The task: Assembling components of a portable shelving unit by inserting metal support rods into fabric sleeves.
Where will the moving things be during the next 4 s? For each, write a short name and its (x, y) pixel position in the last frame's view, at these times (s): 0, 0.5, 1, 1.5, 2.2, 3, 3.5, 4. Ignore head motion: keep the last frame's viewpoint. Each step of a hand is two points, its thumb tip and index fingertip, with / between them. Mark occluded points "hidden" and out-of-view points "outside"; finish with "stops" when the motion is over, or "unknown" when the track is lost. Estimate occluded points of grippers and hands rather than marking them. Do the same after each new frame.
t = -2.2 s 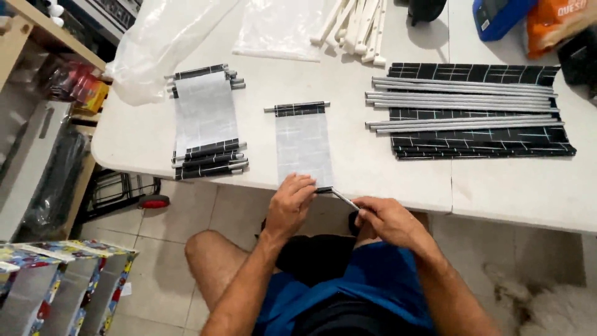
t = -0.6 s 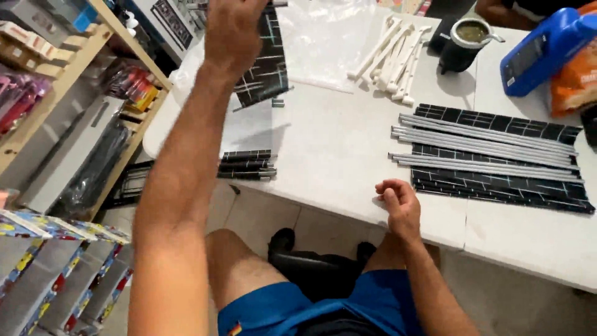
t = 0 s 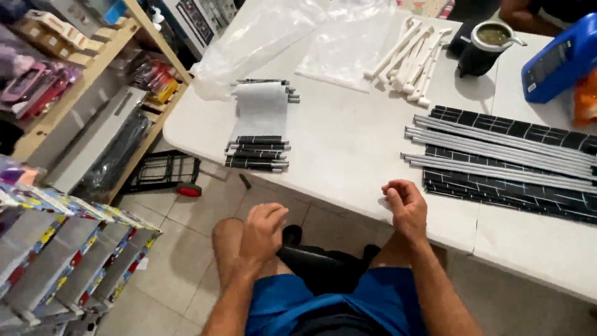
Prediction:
left hand: (283, 219)/(286, 211) outside unknown
right hand: (390, 189)/(390, 183) (383, 201)/(384, 196) (397, 206)/(397, 206) (412, 204)/(409, 211) (398, 198)/(400, 208) (407, 198)/(405, 202) stops

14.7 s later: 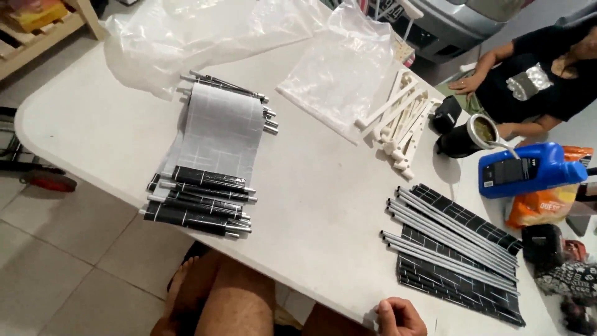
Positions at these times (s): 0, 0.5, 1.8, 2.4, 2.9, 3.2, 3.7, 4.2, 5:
black mate cup with metal straw: (468, 137) (468, 137) (468, 137) (468, 137) (468, 137) (468, 137) (468, 137) (470, 138) (501, 228)
right hand: (383, 299)/(379, 306) (384, 302)/(379, 308) (386, 314)/(381, 316) (384, 314)/(380, 318) (387, 312)/(382, 315) (386, 312)/(383, 316) (442, 283)/(469, 263) (462, 144)/(515, 133) (490, 244)/outside

